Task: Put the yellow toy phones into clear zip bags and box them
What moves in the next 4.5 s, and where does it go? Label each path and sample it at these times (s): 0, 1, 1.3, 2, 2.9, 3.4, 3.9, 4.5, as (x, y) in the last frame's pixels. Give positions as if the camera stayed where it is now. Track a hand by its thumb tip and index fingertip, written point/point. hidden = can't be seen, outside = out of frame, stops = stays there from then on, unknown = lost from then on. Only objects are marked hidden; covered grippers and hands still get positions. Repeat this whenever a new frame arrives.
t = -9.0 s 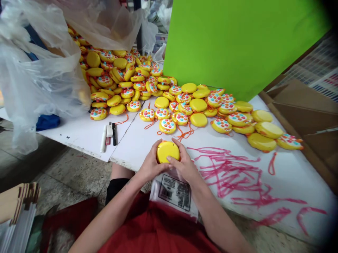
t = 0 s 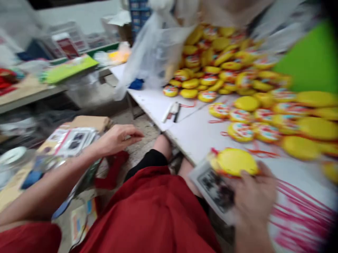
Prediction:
yellow round toy phone: (236, 162) (260, 166) (242, 172) (232, 182) (232, 180) (232, 180) (240, 179) (240, 179)
clear plastic bag: (215, 188) (223, 187) (223, 188) (229, 182) (230, 178) (230, 181) (239, 178) (238, 178)
left hand: (143, 139)/(145, 139) (241, 172)/(237, 170) (246, 172)/(239, 168) (251, 164)/(245, 160) (235, 155)/(232, 158) (233, 157)/(238, 161) (236, 156)/(236, 159) (237, 156)/(238, 160)
right hand: (248, 169)/(264, 162) (279, 159)/(272, 150) (258, 154)/(251, 145) unknown

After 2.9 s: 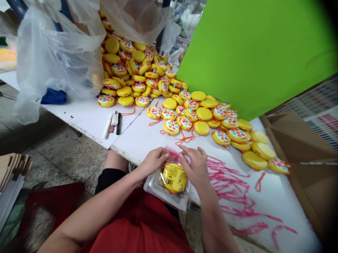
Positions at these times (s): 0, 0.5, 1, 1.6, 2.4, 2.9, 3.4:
yellow round toy phone: (174, 178) (174, 178) (178, 174) (178, 174) (181, 175) hidden hidden
clear plastic bag: (173, 176) (174, 178) (178, 172) (177, 173) (181, 176) hidden hidden
left hand: (170, 155)/(170, 158) (170, 157)/(174, 159) (171, 156)/(172, 157) (171, 157)/(173, 158) (170, 155)/(167, 163) (174, 165)/(174, 161) (178, 164)/(177, 164)
right hand: (181, 155)/(177, 147) (176, 148)/(173, 140) (220, 154)/(222, 153) (190, 160)/(189, 159) (196, 163)/(196, 166) unknown

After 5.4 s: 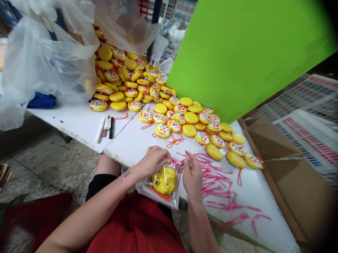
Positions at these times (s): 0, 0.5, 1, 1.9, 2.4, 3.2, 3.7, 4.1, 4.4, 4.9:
yellow round toy phone: (165, 180) (171, 179) (173, 181) (173, 176) stops
clear plastic bag: (163, 181) (168, 178) (169, 180) (170, 177) stops
left hand: (170, 160)/(170, 158) (168, 157)/(169, 160) (170, 162)/(175, 160) (165, 156)/(169, 156) stops
right hand: (186, 161)/(186, 152) (186, 159)/(188, 149) (188, 155)/(187, 146) (207, 158)/(205, 157) (241, 174)/(242, 166) (209, 153)/(208, 149) unknown

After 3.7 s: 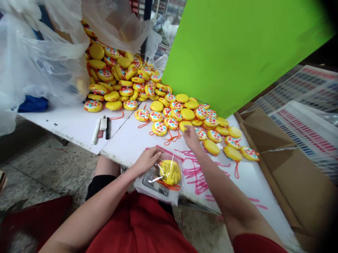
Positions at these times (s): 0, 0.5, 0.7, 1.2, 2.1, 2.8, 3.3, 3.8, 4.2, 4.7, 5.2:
yellow round toy phone: (170, 172) (169, 172) (170, 172) (169, 173) (169, 172) (169, 170) (235, 145) hidden hidden hidden hidden
yellow round toy phone: (211, 147) (211, 147) (211, 147) (211, 147) (211, 147) (211, 147) (211, 147) (210, 147) (206, 140) (183, 154) (170, 161)
clear plastic bag: (169, 172) (169, 172) (169, 172) (168, 173) (168, 171) (168, 170) (239, 144) hidden hidden hidden hidden
left hand: (161, 153)/(162, 158) (162, 154)/(163, 157) (162, 154)/(163, 157) (161, 154)/(163, 157) (161, 154)/(163, 157) (158, 154)/(162, 156) (164, 159)/(165, 156) (164, 161)/(165, 160) (166, 160)/(167, 158) (164, 161)/(163, 161) (166, 163)/(166, 162)

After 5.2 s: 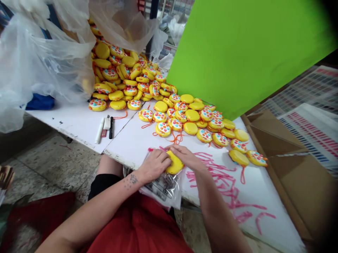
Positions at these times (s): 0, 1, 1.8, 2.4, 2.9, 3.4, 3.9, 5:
yellow round toy phone: (174, 162) (170, 171) (166, 177) (168, 177) (166, 177) (167, 176) (166, 177) (168, 175)
clear plastic bag: (166, 181) (168, 178) (166, 176) (168, 176) (166, 179) (165, 176) (164, 179) (165, 172)
left hand: (169, 164)/(169, 164) (170, 163)/(169, 164) (163, 155)/(162, 159) (162, 155)/(162, 159) (160, 153)/(161, 158) (161, 153)/(162, 155) stops
right hand: (169, 150)/(164, 149) (184, 161)/(185, 150) (184, 158)/(181, 153) (172, 157)/(172, 159) (171, 159)/(162, 158) (173, 157)/(164, 148) (161, 151)/(156, 140) (205, 149)/(199, 144)

